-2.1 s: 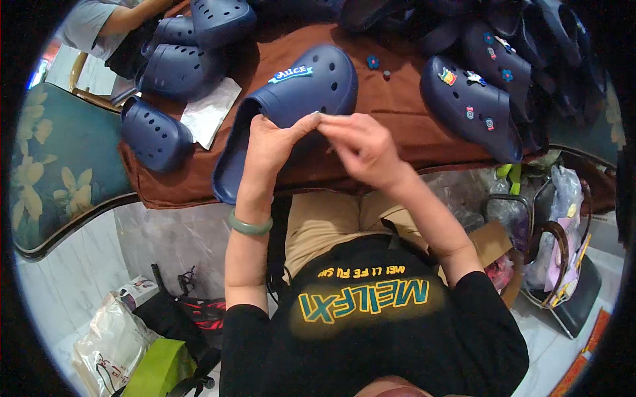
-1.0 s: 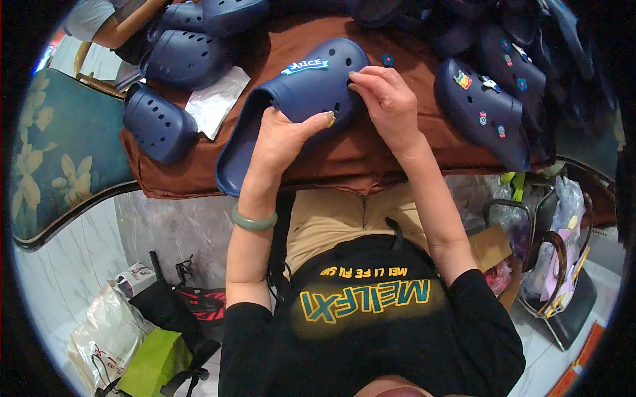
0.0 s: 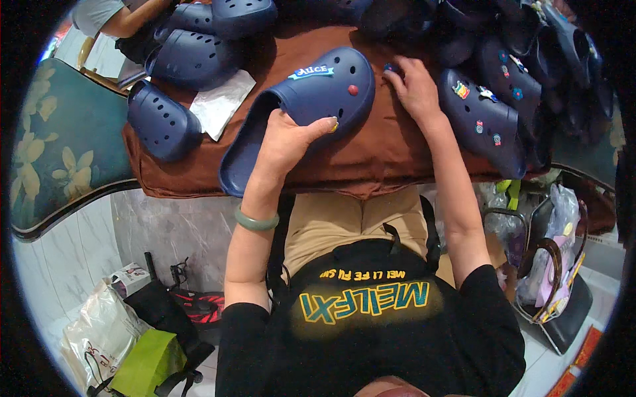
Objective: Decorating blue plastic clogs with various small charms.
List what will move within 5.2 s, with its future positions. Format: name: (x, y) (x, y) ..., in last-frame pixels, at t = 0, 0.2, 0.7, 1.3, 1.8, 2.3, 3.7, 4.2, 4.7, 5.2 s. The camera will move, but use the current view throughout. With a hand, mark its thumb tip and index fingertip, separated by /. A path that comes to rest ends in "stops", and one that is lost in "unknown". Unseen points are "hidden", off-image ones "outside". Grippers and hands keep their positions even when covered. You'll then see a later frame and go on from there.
navy clog with ALICE banner: (302, 109) (299, 111) (298, 109) (295, 113) (303, 108) (308, 106) outside (536, 9) stops
blue flower charm: (390, 67) (384, 65) (350, 71) (348, 70) (350, 70) (359, 65) hidden hidden hidden hidden
left hand: (332, 121)/(326, 102) (333, 124)/(324, 102) (336, 123)/(326, 99) (332, 123)/(329, 106) (327, 121)/(321, 101) (327, 116)/(321, 97) (554, 35)/(535, 12) (540, 86)/(535, 63) (461, 162)/(461, 145) (452, 182)/(467, 93)
right hand: (388, 69)/(392, 59) (382, 73)/(385, 66) (361, 79)/(354, 67) (368, 88)/(359, 75) (376, 116)/(374, 106) (373, 123)/(372, 113) (362, 138)/(361, 130) (584, 116)/(592, 118) (601, 102)/(595, 98) (434, 173)/(446, 151)

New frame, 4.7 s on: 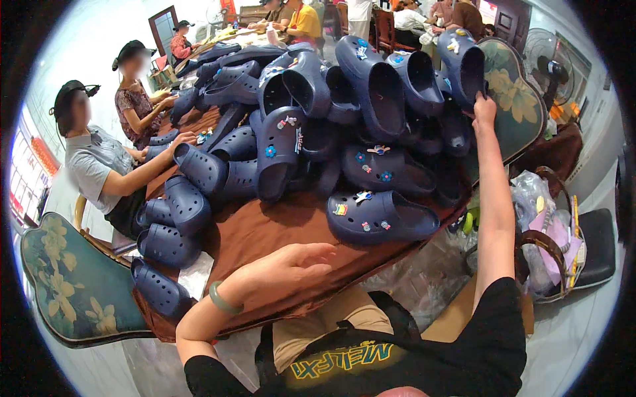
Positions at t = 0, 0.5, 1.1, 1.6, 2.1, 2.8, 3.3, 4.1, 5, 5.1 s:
navy clog with bunny decoration: (462, 66) (335, 219) (274, 283) (271, 286) (273, 288) (271, 290) (272, 288) (272, 284) (268, 279) (269, 278)
round yellow charm: hidden (363, 176) (299, 254) (297, 252) hidden hidden hidden hidden hidden hidden
white long-eared bunny charm: (453, 46) (324, 242) (261, 265) (261, 266) (264, 272) (251, 265) (290, 227) (296, 235) stops
small lavender heart charm: hidden (338, 196) (288, 251) (288, 251) (293, 256) (291, 256) (290, 257) hidden (289, 216) (289, 216)
teal and pink candy charm: hidden (380, 202) (297, 270) (297, 271) (300, 279) (302, 281) (297, 278) (296, 272) (292, 235) (292, 231)
small lavender bear charm: hidden (381, 237) (281, 284) (284, 287) (287, 296) (287, 296) (284, 295) (283, 289) (277, 279) (279, 279)
left hand: (330, 270)/(338, 256) (326, 286)/(308, 231) (242, 292)/(240, 276) (270, 275)/(277, 266) (277, 290)/(281, 275) (276, 289)/(279, 278) (274, 290)/(279, 273) (269, 279)/(275, 269) (260, 270)/(268, 260) (262, 269)/(269, 260)
right hand: (477, 89)/(473, 92) (338, 279)/(341, 261) (306, 263)/(296, 243) (291, 257)/(283, 250) (284, 232)/(286, 231) (254, 260)/(258, 259) (286, 236)/(284, 224) (286, 228)/(285, 227) (285, 241)/(282, 239) (291, 228)/(288, 228)

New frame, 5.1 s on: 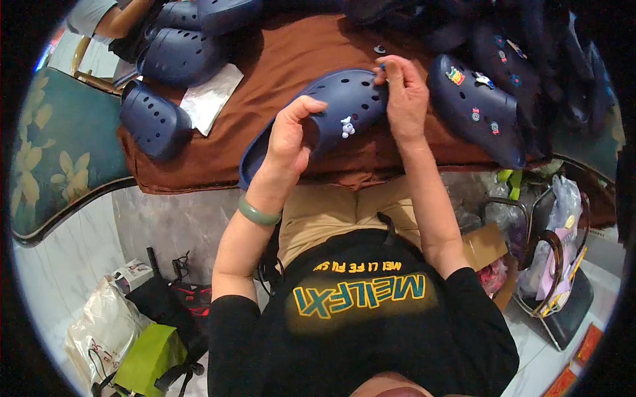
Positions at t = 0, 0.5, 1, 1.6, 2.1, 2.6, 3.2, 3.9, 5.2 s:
navy clog with bunny decoration: (322, 120) (324, 119) (321, 118) (322, 118) (311, 107) (312, 117) (296, 129) (295, 138) (302, 110)
round yellow charm: hidden hidden (392, 98) (392, 98) (392, 98) (392, 98) hidden hidden (330, 107)
white long-eared bunny charm: (385, 75) (385, 75) (385, 75) (385, 75) (385, 75) (380, 64) (315, 96) (309, 104) (300, 74)
small lavender bear charm: (347, 127) (348, 125) (346, 128) hidden hidden hidden (403, 80) stops
left hand: (319, 104)/(334, 94) (316, 88)/(336, 85) (311, 94)/(326, 90) (301, 104)/(313, 98) (292, 92)/(304, 83) (305, 112)/(311, 106) (325, 129)/(331, 115) (324, 117)/(331, 106) (284, 73)/(312, 73)
right hand: (386, 63)/(376, 61) (386, 70)/(388, 58) (335, 138)/(345, 122) (334, 145)/(347, 143) (399, 84)/(406, 79) (383, 71)/(385, 64) (337, 102)/(329, 85) (340, 106)/(324, 99) (341, 127)/(336, 106)

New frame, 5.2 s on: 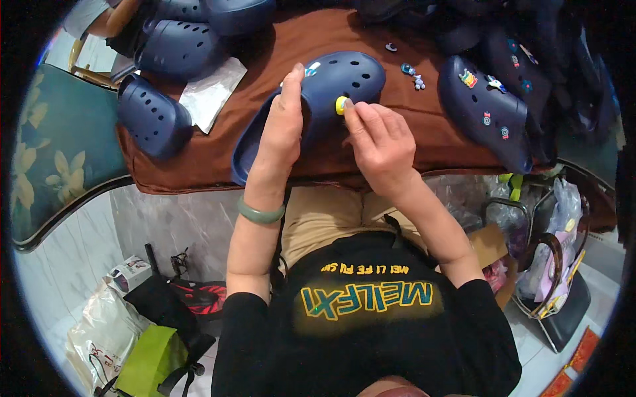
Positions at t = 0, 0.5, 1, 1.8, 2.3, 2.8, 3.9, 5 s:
round yellow charm: (342, 105) (341, 103) (339, 100) (339, 103) (346, 122) (345, 124) (342, 107) hidden
white long-eared bunny charm: (311, 69) (299, 73) (296, 75) (300, 75) (307, 84) (304, 83) (305, 72) hidden
small lavender bear charm: (418, 82) (418, 82) (408, 79) (356, 83) (359, 100) (354, 101) (363, 88) hidden
left hand: (294, 68)/(323, 69) (343, 91)/(341, 86) (351, 104)/(342, 85) (338, 108)/(335, 94) (346, 126)/(340, 108) (347, 126)/(339, 114) (347, 112)/(343, 94) unknown
right hand: (352, 126)/(349, 104) (363, 115)/(357, 97) (409, 84)/(411, 75) (356, 104)/(350, 85) (361, 106)/(361, 100) (352, 108)/(348, 76) (422, 87)/(422, 82) (398, 69)/(404, 60)

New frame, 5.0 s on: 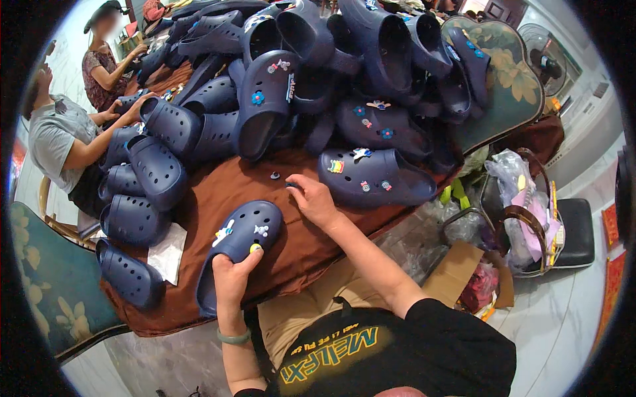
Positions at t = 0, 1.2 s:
teal and pink candy charm: (290, 185) (266, 228)
right hand: (289, 188)/(290, 179) (278, 228)/(273, 222)

